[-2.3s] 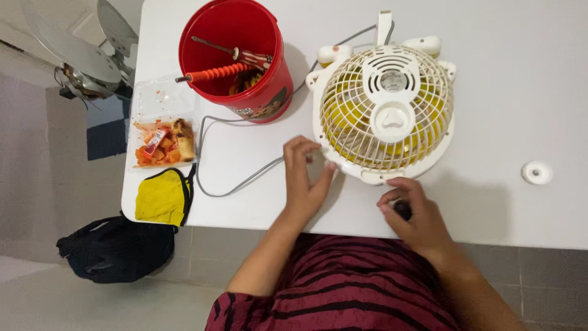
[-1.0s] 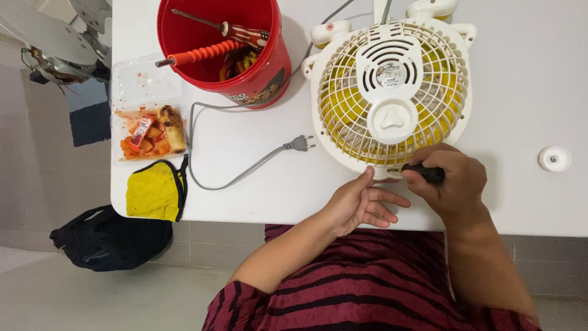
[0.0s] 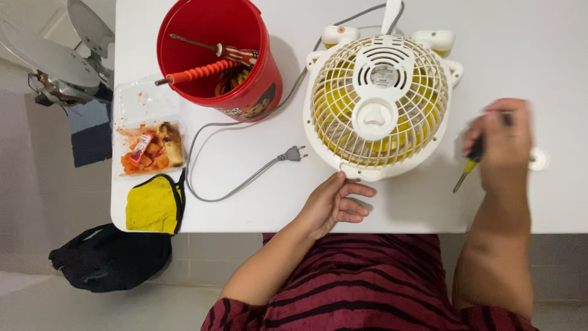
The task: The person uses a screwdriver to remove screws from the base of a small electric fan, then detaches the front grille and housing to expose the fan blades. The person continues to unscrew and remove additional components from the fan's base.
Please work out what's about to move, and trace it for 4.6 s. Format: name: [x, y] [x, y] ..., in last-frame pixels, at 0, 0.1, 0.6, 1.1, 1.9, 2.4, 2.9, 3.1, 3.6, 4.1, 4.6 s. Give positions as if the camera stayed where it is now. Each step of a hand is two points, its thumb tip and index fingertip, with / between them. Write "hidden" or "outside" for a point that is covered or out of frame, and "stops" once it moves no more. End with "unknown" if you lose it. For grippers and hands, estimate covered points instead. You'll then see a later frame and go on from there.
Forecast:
white electric fan with yellow blades: [378, 105] [383, 104] [380, 102] [383, 96] [365, 111] [351, 97] [354, 105] stops
black and yellow screwdriver: [475, 154] [460, 156] [493, 95] [474, 77] [461, 113] hidden hidden hidden [487, 145] [459, 136] [456, 139]
grey power cord with plug: [188, 170] [188, 170] [188, 170] [188, 170] outside outside [524, 19] [574, 32] stops
left hand: [339, 171]/[363, 181] [339, 171]/[358, 179] [295, 149]/[295, 142] [259, 163]/[224, 120] outside [572, 11]/outside [534, 88]/[550, 62] [565, 114]/[583, 74] [436, 227]/[444, 217] [411, 154]/[430, 155] [408, 149]/[437, 153]
right hand: [491, 113]/[488, 116] [463, 122]/[464, 118] [474, 92]/[478, 80] [461, 76]/[466, 65] [434, 115]/[448, 110] [420, 141]/[423, 158] [419, 130]/[413, 146] [421, 132]/[415, 148] [468, 130]/[473, 121] [476, 115]/[479, 118] [462, 121]/[470, 122]

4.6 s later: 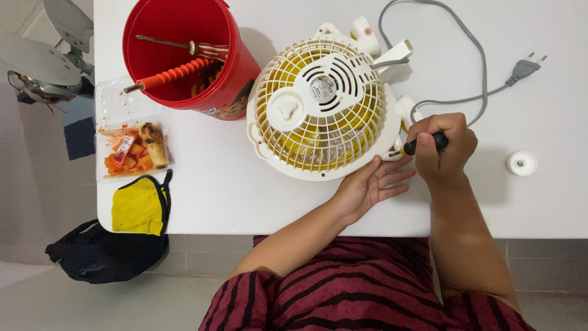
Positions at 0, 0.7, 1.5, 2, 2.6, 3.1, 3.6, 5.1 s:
black and yellow screwdriver: [418, 145] [413, 149] [413, 146] [410, 154] [393, 156] [415, 144] [407, 151] [409, 147]
left hand: [375, 153]/[405, 156] [374, 153]/[401, 156] [374, 149]/[403, 156] [375, 151]/[403, 159] [373, 149]/[403, 156] [372, 152]/[400, 157] [400, 173]/[395, 140] [392, 188]/[397, 171]
right hand: [423, 128]/[432, 127] [403, 148]/[419, 141] [396, 159]/[424, 146] [400, 169]/[413, 148] [423, 155]/[412, 148] [389, 149]/[411, 121] [399, 157]/[398, 133] [401, 152]/[424, 136]

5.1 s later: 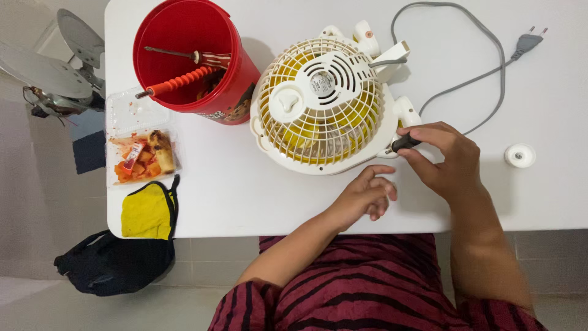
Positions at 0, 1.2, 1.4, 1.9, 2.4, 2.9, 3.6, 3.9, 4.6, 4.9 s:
left hand: [390, 185]/[396, 169] [371, 171]/[388, 159] [371, 169]/[385, 160] [371, 170]/[387, 162] [373, 172]/[391, 159] [375, 173]/[392, 157] [377, 174]/[394, 160] [377, 174]/[391, 161] [377, 173]/[393, 158] [378, 175]/[391, 156]
right hand: [397, 149]/[418, 131] [387, 155]/[398, 136] [399, 146]/[401, 127] [398, 150]/[404, 133] [396, 151]/[402, 135] [399, 150]/[405, 135] [390, 152]/[407, 137] stops

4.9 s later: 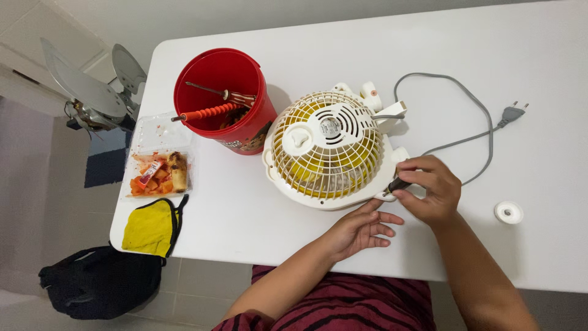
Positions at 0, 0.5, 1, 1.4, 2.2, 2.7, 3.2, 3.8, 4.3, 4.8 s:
left hand: [376, 211]/[389, 197] [388, 231]/[397, 212] [378, 214]/[373, 192] [379, 211]/[375, 185] [379, 210]/[377, 189] [379, 210]/[379, 192] [377, 204]/[377, 196] [379, 199]/[381, 189] [380, 198]/[390, 181] [381, 199]/[388, 180]
right hand: [392, 187]/[404, 174] [392, 188]/[405, 177] [392, 190]/[408, 176] [397, 190]/[409, 176] [394, 184]/[401, 173] [394, 183]/[400, 173] [388, 188]/[402, 180] [395, 188]/[414, 177] [395, 193]/[414, 181] [391, 188]/[410, 176]

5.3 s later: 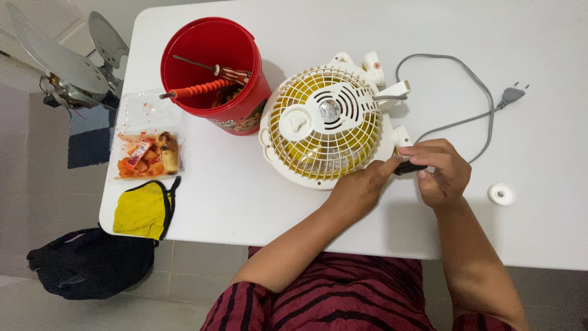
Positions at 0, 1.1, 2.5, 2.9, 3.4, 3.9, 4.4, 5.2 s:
black and yellow screwdriver: [409, 167] [405, 167] [434, 153] [434, 153] [431, 153] [432, 159] [428, 193] [430, 216]
small metal screw: hidden hidden hidden hidden [385, 176] [383, 180] [368, 187] [357, 188]
left hand: [380, 182]/[395, 154] [378, 181]/[391, 147] [388, 182]/[373, 148] [391, 185]/[391, 178] [381, 179]/[381, 175] [379, 181]/[380, 178] [364, 190]/[361, 186] [353, 186]/[356, 185]
right hand: [417, 166]/[416, 157] [410, 165]/[418, 159] [464, 140]/[470, 130] [466, 140]/[473, 134] [462, 142]/[470, 143] [466, 147]/[474, 147] [457, 205]/[477, 196] [428, 186]/[430, 188]

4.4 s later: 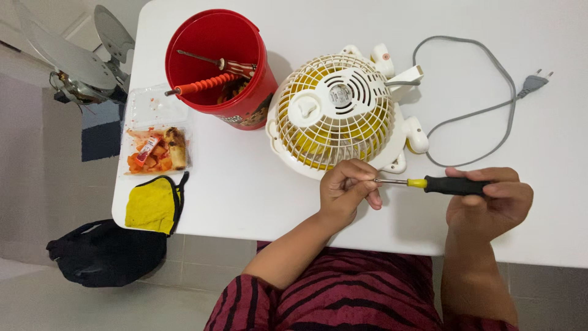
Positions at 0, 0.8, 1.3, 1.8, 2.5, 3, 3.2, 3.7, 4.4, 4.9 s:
black and yellow screwdriver: [438, 185] [440, 208] [408, 200] outside [549, 195] [576, 195] [587, 195] [495, 188] [344, 170] [339, 172]
small metal screw: [375, 180] [364, 180] [380, 189] [560, 179] [528, 186] [534, 189] [534, 189] hidden hidden hidden
left hand: [371, 183]/[368, 178] [359, 178]/[363, 178] [370, 186]/[381, 188] [362, 182]/[372, 186] [366, 184]/[375, 188] [367, 186]/[376, 188] [366, 187]/[376, 188] [315, 175]/[326, 164] [321, 173]/[314, 155] [320, 173]/[314, 155]
right hand: [469, 197]/[490, 188] [438, 178]/[440, 179] [382, 192]/[384, 182] [564, 183]/[567, 183] [532, 189]/[543, 187] [547, 187]/[548, 180] [581, 190]/[572, 174] [506, 181]/[522, 177] [338, 176]/[356, 158] [333, 178]/[347, 163]

